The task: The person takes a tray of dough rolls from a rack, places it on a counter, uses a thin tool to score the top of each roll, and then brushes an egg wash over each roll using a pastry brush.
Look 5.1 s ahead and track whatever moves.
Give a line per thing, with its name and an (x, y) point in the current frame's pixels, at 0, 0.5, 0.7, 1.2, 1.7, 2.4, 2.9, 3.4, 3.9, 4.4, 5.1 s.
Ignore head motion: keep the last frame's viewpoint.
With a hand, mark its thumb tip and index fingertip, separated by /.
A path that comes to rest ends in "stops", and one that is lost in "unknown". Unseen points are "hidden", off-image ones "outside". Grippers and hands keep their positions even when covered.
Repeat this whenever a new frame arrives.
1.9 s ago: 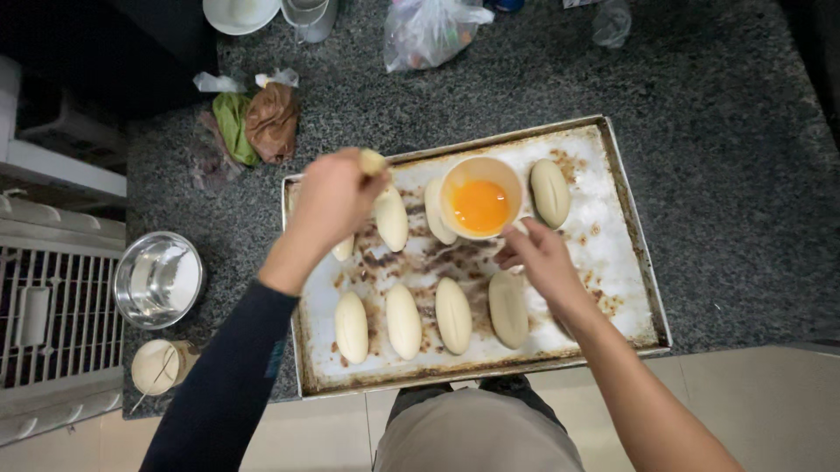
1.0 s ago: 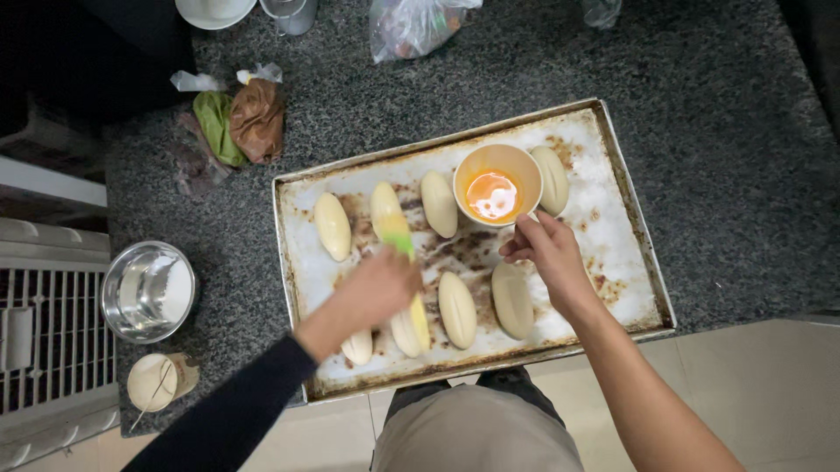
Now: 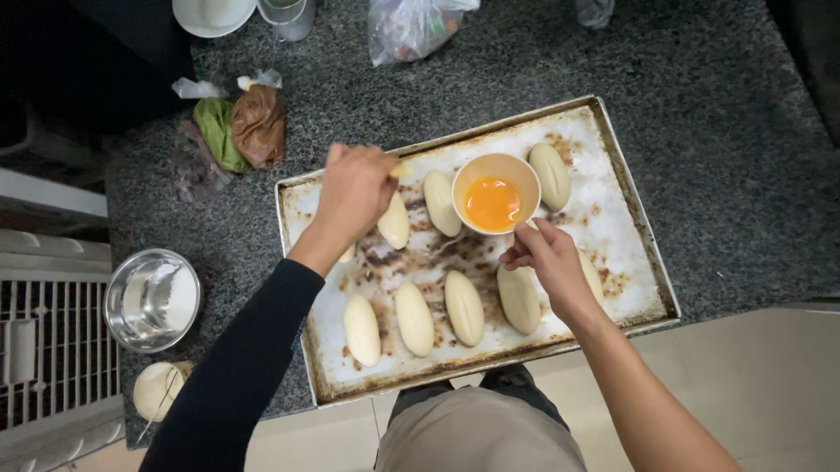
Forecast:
cream plastic cup of egg wash: (496, 194) (494, 197) (498, 199) (489, 203) (481, 213) (544, 191) (567, 185) (565, 184) (568, 185) (571, 189) (547, 195)
yellow and green pastry brush: (383, 177) (407, 198) (408, 262) (442, 174) (469, 196) (440, 192) (467, 243) (452, 250) (474, 269) (468, 269) (468, 238)
left hand: (394, 184)/(395, 179) (401, 209)/(402, 208) (401, 274)/(399, 271) (463, 174)/(458, 172) (481, 194)/(466, 197) (446, 201)/(443, 195) (465, 258)/(469, 256) (443, 263)/(453, 252) (466, 286)/(481, 271) (465, 286)/(466, 280) (466, 258)/(473, 248)
right hand: (521, 226)/(515, 242) (521, 228)/(514, 244) (525, 228)/(514, 240) (521, 232)/(511, 241) (517, 235)/(511, 250) (574, 221)/(566, 240) (595, 219)/(584, 239) (591, 220)/(581, 237) (593, 219)/(583, 235) (599, 223)/(589, 241) (581, 222)/(569, 237)

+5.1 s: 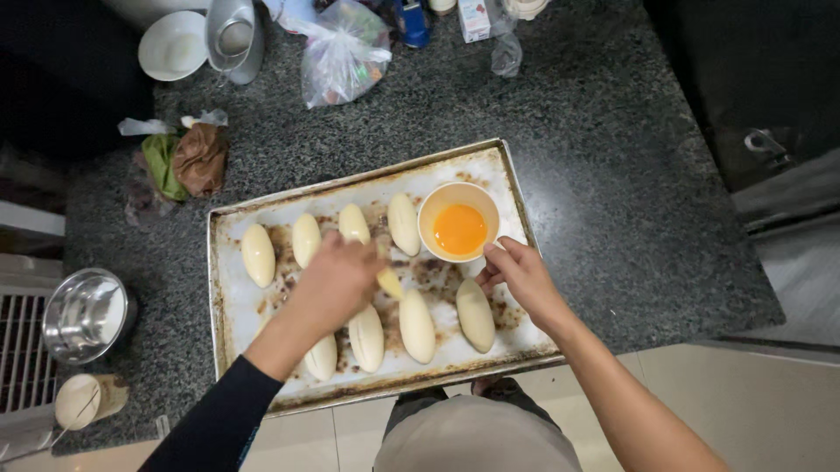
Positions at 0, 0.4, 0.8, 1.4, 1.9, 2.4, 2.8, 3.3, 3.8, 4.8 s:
cream plastic cup of egg wash: (458, 222) (432, 227) (417, 232) (458, 220) (526, 196) (518, 199) (516, 202) (511, 209) (507, 211) (430, 223)
yellow and green pastry brush: (374, 262) (384, 201) (391, 211) (347, 172) (418, 260) (428, 248) (377, 205) (394, 201) (419, 239) (392, 191)
left hand: (371, 281)/(379, 272) (398, 197)/(395, 197) (403, 210)/(388, 212) (362, 175)/(360, 178) (418, 275)/(417, 272) (422, 261)/(421, 257) (388, 213)/(391, 207) (407, 199)/(403, 204) (415, 254)/(424, 241) (410, 190)/(402, 196)
right hand: (488, 247)/(480, 261) (464, 249)/(460, 262) (451, 252)/(446, 264) (491, 243)/(482, 254) (551, 226)/(541, 245) (547, 230)/(534, 248) (543, 232)/(534, 253) (538, 239)/(529, 260) (533, 241)/(523, 257) (463, 246)/(462, 263)

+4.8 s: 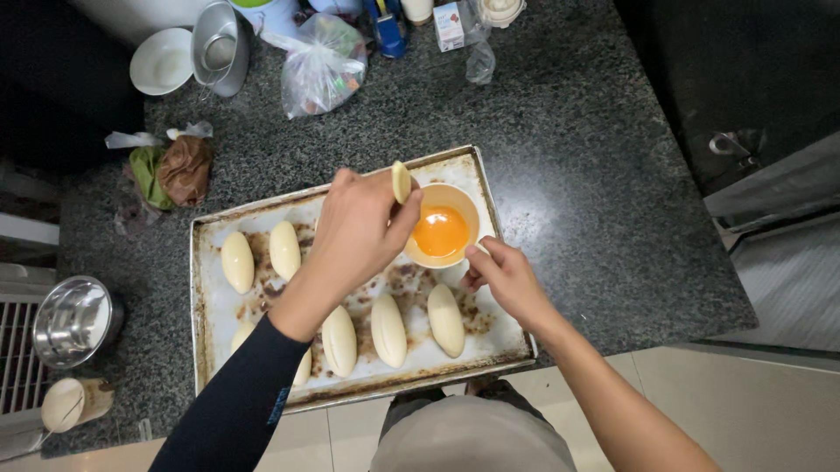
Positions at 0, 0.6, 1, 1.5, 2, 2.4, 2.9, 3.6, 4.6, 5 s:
cream plastic cup of egg wash: (438, 226) (430, 226) (498, 204) (538, 200) (528, 201) (526, 204) (527, 205) (520, 204) (420, 256) (358, 312)
yellow and green pastry brush: (402, 195) (419, 218) (394, 162) (431, 279) (443, 272) (396, 210) (413, 185) (438, 227) (388, 246) (307, 343)
left hand: (420, 195)/(411, 200) (419, 232)/(408, 213) (405, 164)/(402, 163) (427, 292)/(420, 291) (435, 287)/(433, 286) (403, 211)/(404, 208) (422, 191)/(423, 190) (432, 226)/(435, 227) (400, 242)/(384, 252) (316, 351)/(298, 336)
right hand: (470, 250)/(468, 266) (461, 246)/(458, 261) (526, 233)/(515, 248) (563, 230)/(551, 251) (554, 232)/(543, 251) (551, 232)/(541, 252) (551, 233)/(541, 253) (547, 235)/(536, 254) (456, 272)/(456, 288) (392, 328)/(392, 338)

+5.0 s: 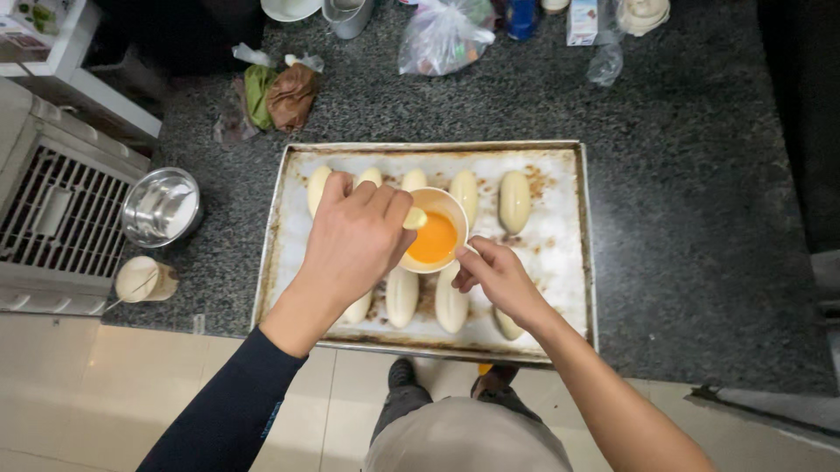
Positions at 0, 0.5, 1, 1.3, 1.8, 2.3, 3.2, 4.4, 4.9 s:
cream plastic cup of egg wash: (429, 229) (369, 278) (388, 293) (380, 295) (377, 296) (372, 300) (361, 302) (334, 322) (369, 311)
yellow and green pastry brush: (406, 219) (217, 282) (291, 355) (289, 347) (242, 357) (261, 402) (274, 309) (278, 328) (241, 287)
left hand: (410, 230)/(401, 208) (231, 285)/(232, 279) (289, 363)/(286, 360) (275, 351)/(283, 348) (248, 360)/(251, 354) (252, 411)/(267, 401) (268, 310)/(271, 307) (292, 332)/(279, 328) (261, 295)/(257, 289)
right hand: (460, 249)/(454, 263) (395, 307)/(394, 325) (410, 328)/(404, 346) (402, 328)/(396, 345) (398, 330)/(390, 348) (395, 332)/(388, 349) (386, 334)/(382, 355) (361, 351)/(364, 360) (397, 342)/(397, 356)

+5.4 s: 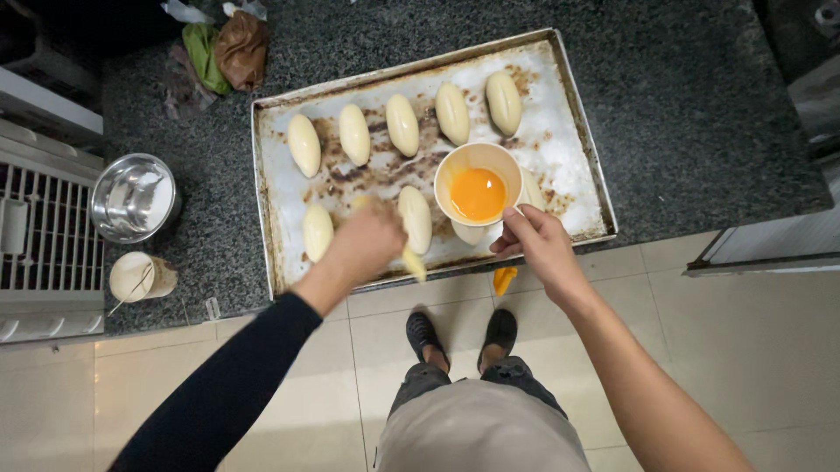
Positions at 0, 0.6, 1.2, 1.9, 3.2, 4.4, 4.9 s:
cream plastic cup of egg wash: (479, 185) (483, 182) (482, 182) (493, 182) (472, 191) (540, 163) (538, 168)
yellow and green pastry brush: (391, 239) (407, 265) (394, 287) (407, 295) (457, 160) (444, 198) (464, 193)
left hand: (389, 243)/(386, 245) (405, 272)/(402, 268) (383, 303)/(401, 287) (399, 296)/(398, 295) (474, 159)/(454, 165) (447, 197)/(441, 200) (458, 198)/(459, 197)
right hand: (509, 211)/(504, 232) (514, 206)/(508, 228) (514, 209)/(508, 230) (521, 211)/(512, 229) (506, 213)/(500, 231) (572, 191)/(562, 212) (570, 197)/(561, 220)

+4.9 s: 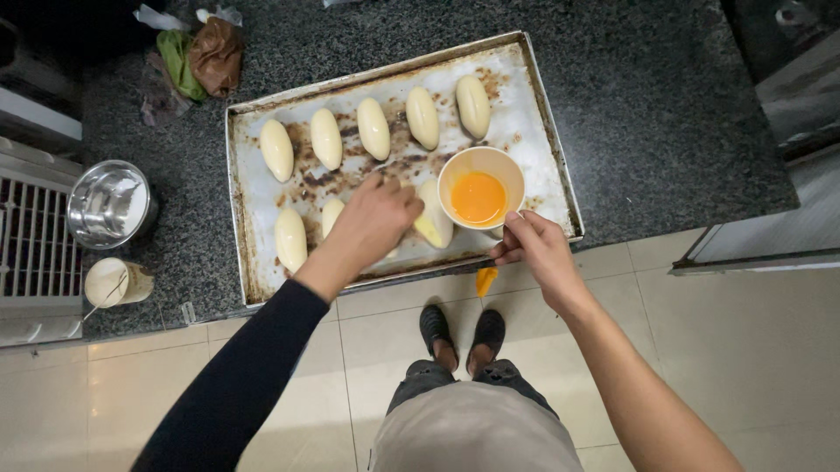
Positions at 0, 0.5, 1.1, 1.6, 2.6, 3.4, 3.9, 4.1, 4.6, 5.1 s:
cream plastic cup of egg wash: (480, 187) (479, 192) (478, 192) (481, 193) (468, 195) (411, 212) (404, 213) (421, 205) (494, 177) (493, 183)
yellow and green pastry brush: (409, 215) (375, 227) (396, 261) (408, 311) (384, 295) (375, 192) (380, 212) (322, 168) (405, 224) (418, 217)
left hand: (403, 220)/(405, 219) (381, 240)/(388, 226) (410, 267)/(401, 266) (398, 309)/(406, 303) (378, 299)/(374, 296) (391, 190)/(377, 195) (384, 218)/(374, 195) (340, 171)/(339, 169) (401, 225)/(394, 225) (415, 221)/(416, 218)
right hand: (511, 215)/(505, 237) (508, 218)/(502, 239) (508, 216)/(501, 238) (512, 217)/(504, 239) (500, 217)/(495, 238) (448, 228)/(445, 248) (441, 227)/(439, 247) (459, 222)/(457, 241) (523, 202)/(515, 223) (523, 206)/(515, 228)

